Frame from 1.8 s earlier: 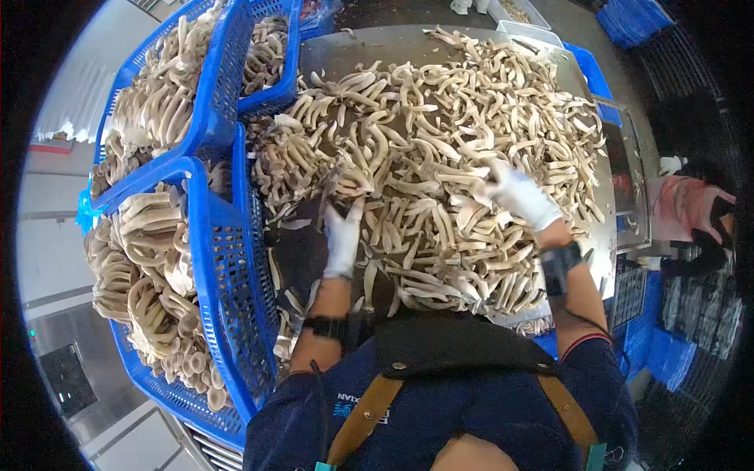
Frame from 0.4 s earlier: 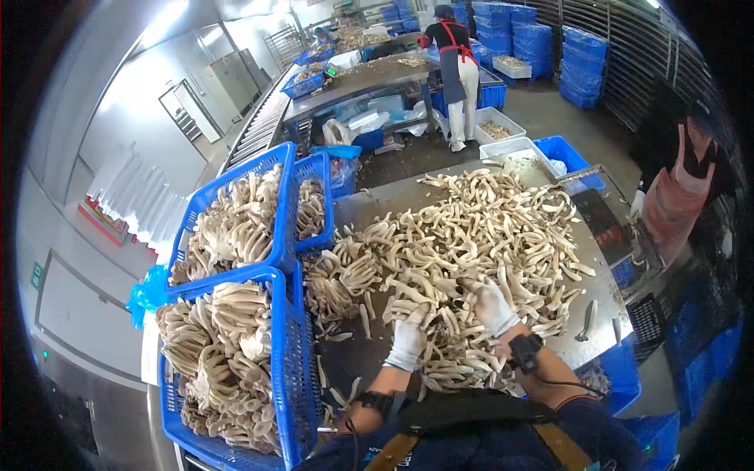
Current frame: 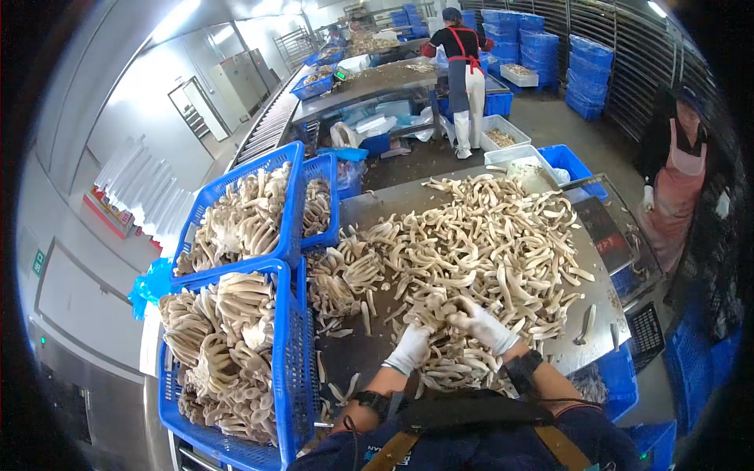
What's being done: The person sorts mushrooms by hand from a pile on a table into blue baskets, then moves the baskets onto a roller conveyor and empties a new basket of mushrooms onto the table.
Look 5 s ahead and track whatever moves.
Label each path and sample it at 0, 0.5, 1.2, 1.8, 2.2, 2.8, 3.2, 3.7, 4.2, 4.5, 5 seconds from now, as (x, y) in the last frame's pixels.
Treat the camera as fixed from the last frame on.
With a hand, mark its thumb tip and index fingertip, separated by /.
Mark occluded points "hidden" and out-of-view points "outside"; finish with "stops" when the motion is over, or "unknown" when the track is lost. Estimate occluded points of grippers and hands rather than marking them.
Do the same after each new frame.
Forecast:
pile of loose mushrooms: (492, 257) (492, 257) (492, 257) (479, 283) (491, 270) (503, 253) stops
small mushroom cluster: (436, 311) (415, 307) (437, 310) hidden hidden hidden hidden hidden hidden hidden hidden
mushroom cluster: hidden hidden hidden hidden hidden (378, 269) (431, 313) (439, 304) (437, 310) (434, 307) (421, 293)
left hand: (441, 326)/(443, 313) (438, 325)/(438, 314) (448, 329)/(448, 316) (386, 364)/(373, 346) (448, 300)/(430, 291) (390, 282)/(378, 262) (425, 331)/(420, 312) (447, 322)/(448, 310) (437, 323)/(437, 312) (436, 320)/(430, 308) (423, 298)/(420, 294)
right hand: (451, 316)/(448, 302) (457, 308)/(453, 294) (450, 327)/(449, 297) (460, 339)/(463, 313) (462, 358)/(452, 343) (445, 291)/(446, 279) (432, 321)/(432, 304) (457, 309)/(455, 294) (454, 309)/(453, 294) (452, 310)/(450, 304) (459, 275)/(469, 257)

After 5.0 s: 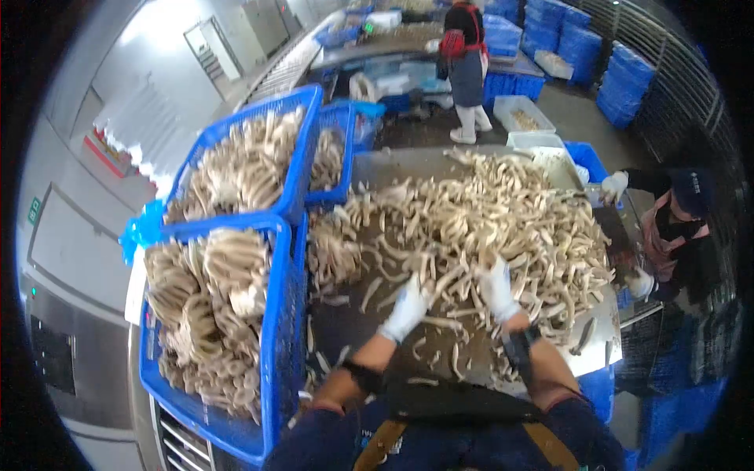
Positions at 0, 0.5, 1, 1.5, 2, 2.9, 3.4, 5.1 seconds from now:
large mushroom cluster: (336, 259) (332, 257) (379, 278) (420, 284) (406, 292) (426, 301) (438, 306) (432, 295)
left hand: (436, 282)/(431, 276) (339, 258)/(305, 255) (378, 290)/(358, 264) (403, 299)/(406, 273) (392, 315)/(385, 288) (436, 330)/(438, 318) (443, 330)/(436, 311) (436, 317)/(438, 298)
right hand: (478, 264)/(491, 245) (490, 229)/(498, 204) (429, 275)/(428, 264) (429, 280)/(432, 261) (418, 298)/(418, 279) (436, 309)/(434, 296) (440, 322)/(438, 300) (453, 317)/(449, 298)

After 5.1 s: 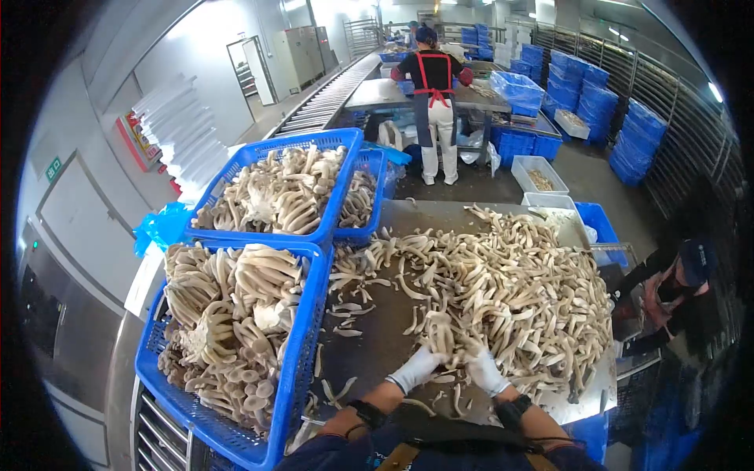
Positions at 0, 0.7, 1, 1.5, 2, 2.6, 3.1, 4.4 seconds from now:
large mushroom cluster: (443, 337) (455, 347) (429, 336) (464, 338) hidden hidden hidden hidden
left hand: (446, 356)/(449, 339) (454, 360)/(460, 356) (450, 356)/(455, 356) (458, 345)/(460, 343) (432, 338)/(423, 333) (445, 349)/(448, 346) (458, 355)/(462, 347) (454, 358)/(459, 350)
right hand: (462, 357)/(460, 340) (468, 358)/(464, 344) (469, 363)/(463, 345) (467, 350)/(464, 335) (448, 361)/(458, 331) (447, 358)/(451, 339) (472, 343)/(466, 341) (474, 353)/(470, 346)

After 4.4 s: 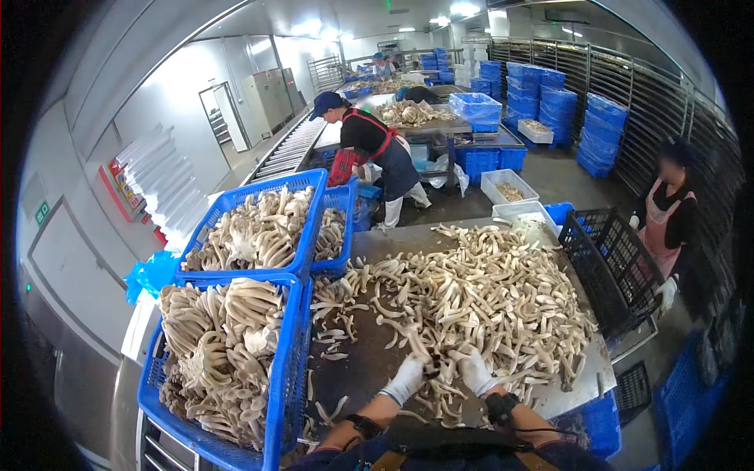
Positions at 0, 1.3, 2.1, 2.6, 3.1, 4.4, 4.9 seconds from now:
pile of loose mushrooms: (501, 300) (495, 315) (494, 299) stops
mushroom cluster: hidden hidden (330, 287) (330, 287) (330, 287) (330, 287) (345, 289)
left hand: (432, 363)/(437, 355) (414, 389)/(401, 360) (381, 293)/(376, 290) (413, 317)/(410, 305) (385, 295)/(380, 291) (375, 295)/(358, 303) (356, 292)/(345, 293)
right hand: (448, 354)/(443, 349) (426, 389)/(422, 375) (420, 319)/(424, 297) (417, 311)/(419, 305) (437, 286)/(438, 278) (434, 302)/(439, 289) (418, 318)/(421, 304)

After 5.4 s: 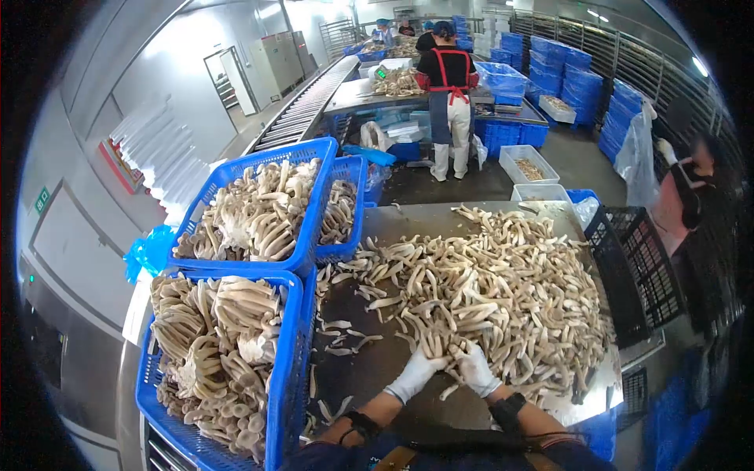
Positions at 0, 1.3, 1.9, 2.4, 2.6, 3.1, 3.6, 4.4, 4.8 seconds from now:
pile of loose mushrooms: (512, 294) (512, 294) (512, 294) (512, 294) (512, 294) (512, 294) (512, 294) (510, 313) (501, 315)
mushroom cluster: (436, 339) (420, 347) (447, 356) (444, 353) (449, 356) (434, 346) (436, 345) hidden hidden
left hand: (447, 355)/(441, 332) (437, 363)/(427, 337) (452, 372)/(448, 345) (443, 360)/(442, 344) (445, 366)/(444, 342) (446, 362)/(436, 336) (440, 357)/(450, 353) (439, 337)/(433, 319) (416, 259)/(411, 243)
right hand: (452, 346)/(450, 344) (456, 357)/(453, 347) (459, 362)/(452, 353) (459, 359)/(454, 351) (458, 358)/(453, 347) (464, 352)/(454, 347) (460, 354)/(454, 344) (463, 296)/(461, 279) (487, 299)/(482, 286)

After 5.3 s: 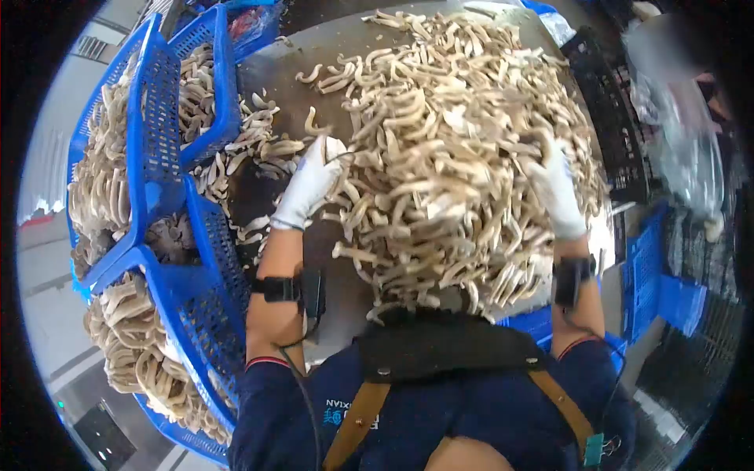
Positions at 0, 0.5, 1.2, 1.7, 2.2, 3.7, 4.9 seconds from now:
pile of loose mushrooms: (454, 153) (486, 197) (507, 196) (506, 256) (517, 279) (530, 104) (528, 319)
left hand: (346, 159)/(336, 134) (382, 182)/(365, 149) (418, 164)/(417, 157) (376, 205)/(374, 196) (370, 282)/(335, 250) (461, 105)/(456, 95) (207, 465)/(206, 451)
right hand: (527, 156)/(526, 135) (583, 183)/(581, 164) (575, 180)/(574, 163) (574, 193)/(569, 172) (546, 222)/(563, 186) (485, 183)/(479, 156) (329, 371)/(307, 353)

